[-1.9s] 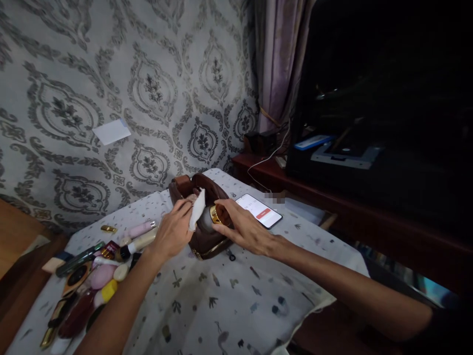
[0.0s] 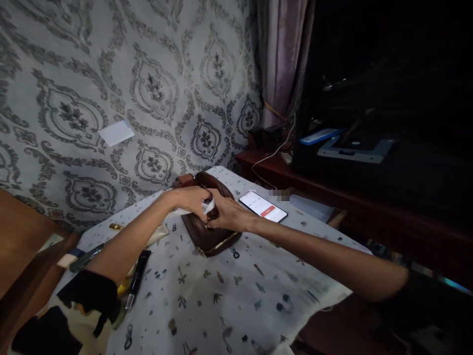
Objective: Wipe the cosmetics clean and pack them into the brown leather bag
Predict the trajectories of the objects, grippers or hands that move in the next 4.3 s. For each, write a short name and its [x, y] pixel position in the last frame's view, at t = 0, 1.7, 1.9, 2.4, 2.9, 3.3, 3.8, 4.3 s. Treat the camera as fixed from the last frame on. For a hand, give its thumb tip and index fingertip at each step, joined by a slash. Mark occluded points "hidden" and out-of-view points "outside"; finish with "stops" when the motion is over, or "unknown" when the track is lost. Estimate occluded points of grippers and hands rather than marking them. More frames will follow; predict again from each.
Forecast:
white cleaning wipe: [208, 206] hidden hidden hidden [184, 198] [173, 210] [175, 287] [175, 269]
left hand: [204, 220]/[204, 211] [205, 216]/[209, 210] [214, 224]/[212, 216] [205, 219]/[204, 219] [197, 182]/[198, 185] [175, 184]/[169, 199] [180, 261]/[181, 270] [179, 274]/[179, 265]
right hand: [208, 225]/[205, 194] [225, 243]/[213, 236] [225, 242]/[213, 235] [225, 243]/[213, 236] [226, 242]/[213, 236] [224, 242]/[211, 234] [223, 243]/[212, 237] [222, 244]/[213, 230]

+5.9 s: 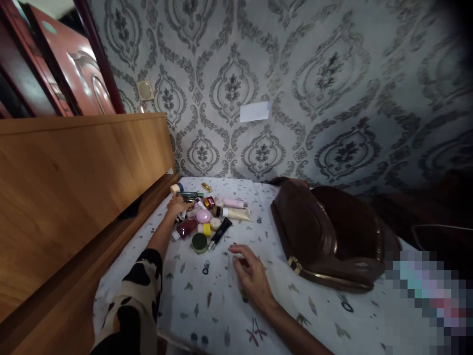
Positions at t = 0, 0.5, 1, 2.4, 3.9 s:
white cleaning wipe: hidden hidden [185, 203] [221, 250] [230, 229]
square gold compact with black circle: hidden hidden [190, 186] [240, 263] [248, 258]
right hand: [234, 257]/[227, 250] [234, 260]/[226, 255] [236, 252]/[230, 248] [246, 274]/[226, 253] [267, 253]/[239, 242]

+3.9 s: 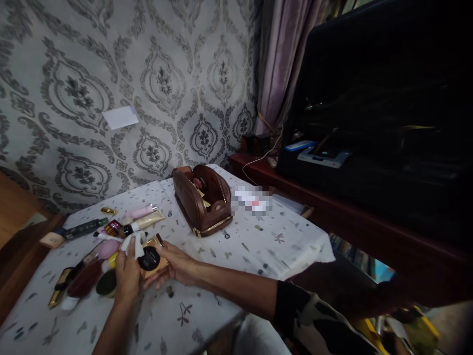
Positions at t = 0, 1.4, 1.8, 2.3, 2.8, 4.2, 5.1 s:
white cleaning wipe: [133, 244] hidden [138, 234] [153, 241] hidden [157, 245] [158, 242]
square gold compact with black circle: [152, 259] [153, 250] [155, 241] [165, 226] [153, 241] [168, 229] [165, 227]
right hand: [158, 245]/[144, 250] [157, 239]/[160, 245] [162, 236]/[165, 238] [166, 233]/[172, 219] [159, 240]/[163, 228] [169, 227]/[178, 223] [173, 220]/[167, 227]

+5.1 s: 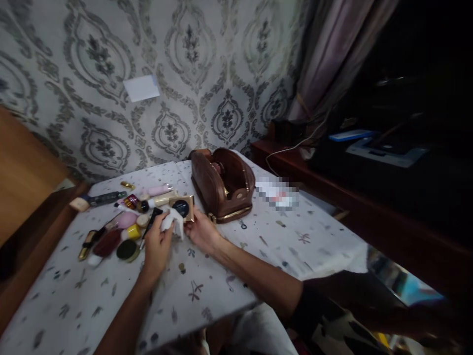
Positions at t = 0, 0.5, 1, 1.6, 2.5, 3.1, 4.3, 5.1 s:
white cleaning wipe: [174, 222] [171, 221] [162, 219] [183, 226] [173, 233] [171, 240] [178, 235] [177, 234]
square gold compact with black circle: [181, 208] [178, 221] [176, 214] [187, 236] [189, 215] [185, 218] hidden hidden
left hand: [172, 223]/[171, 214] [168, 227]/[171, 207] [163, 221]/[162, 210] [175, 235]/[182, 211] [172, 232]/[174, 227] [169, 239]/[175, 226] [169, 238]/[177, 227] [169, 240]/[179, 221]
right hand: [190, 203]/[184, 209] [176, 218]/[173, 217] [181, 211]/[179, 210] [180, 211]/[176, 220] [197, 197]/[192, 202] [188, 202]/[189, 210] [218, 165]/[218, 161] [190, 193]/[184, 197]

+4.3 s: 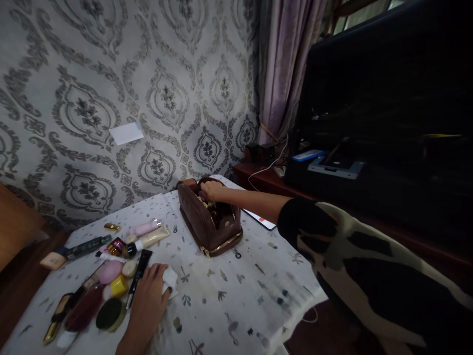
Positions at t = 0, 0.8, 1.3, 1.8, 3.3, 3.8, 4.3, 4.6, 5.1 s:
white cleaning wipe: [170, 279] [168, 278] [169, 278] [169, 281] [90, 281] [77, 299] [171, 282] [164, 280] [162, 275]
foundation bottle with black cap: [84, 288] [84, 288] [84, 288] [84, 288] hidden hidden [170, 251] [167, 255] [170, 265]
left hand: [160, 285]/[168, 268] [160, 288]/[170, 261] [159, 285]/[169, 277] [161, 285]/[167, 275] [93, 282]/[92, 276] [76, 288]/[73, 285] [165, 274]/[164, 264] [157, 278]/[158, 261] [153, 284]/[158, 260]
right hand: [204, 195]/[204, 191] [176, 233]/[171, 237] [166, 262]/[165, 267] [166, 272]/[164, 277] [167, 274]/[165, 277] [168, 273]/[165, 277] [169, 254]/[159, 258] [170, 254]/[166, 254] [167, 255]/[164, 254]

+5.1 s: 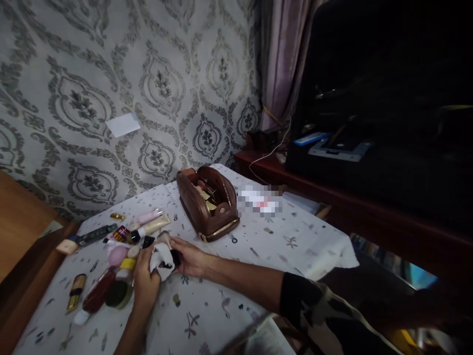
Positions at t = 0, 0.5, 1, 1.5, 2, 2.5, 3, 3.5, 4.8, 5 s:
white cleaning wipe: [162, 258] [171, 256] [155, 254] [171, 245] [151, 263] [147, 272] [144, 271] [163, 275] [149, 267] [150, 269]
foundation bottle with black cap: [170, 249] [174, 240] [172, 245] [172, 241] [166, 262] [162, 265] [159, 250] [164, 238] [163, 266] [164, 268]
left hand: [154, 266]/[158, 245] [173, 264]/[166, 238] [151, 262]/[155, 244] [171, 264]/[171, 241] [149, 250]/[155, 252] [140, 248]/[147, 260] [142, 245]/[147, 255] [159, 250]/[166, 261] [152, 251]/[155, 246] [154, 252]/[158, 247]
right hand: [165, 241]/[163, 240] [170, 236]/[170, 238] [171, 233]/[170, 235] [171, 236]/[170, 236] [159, 253]/[157, 254] [160, 252]/[158, 257] [168, 237]/[163, 244] [164, 241]/[162, 241] [156, 265]/[169, 273] [156, 266]/[170, 273]

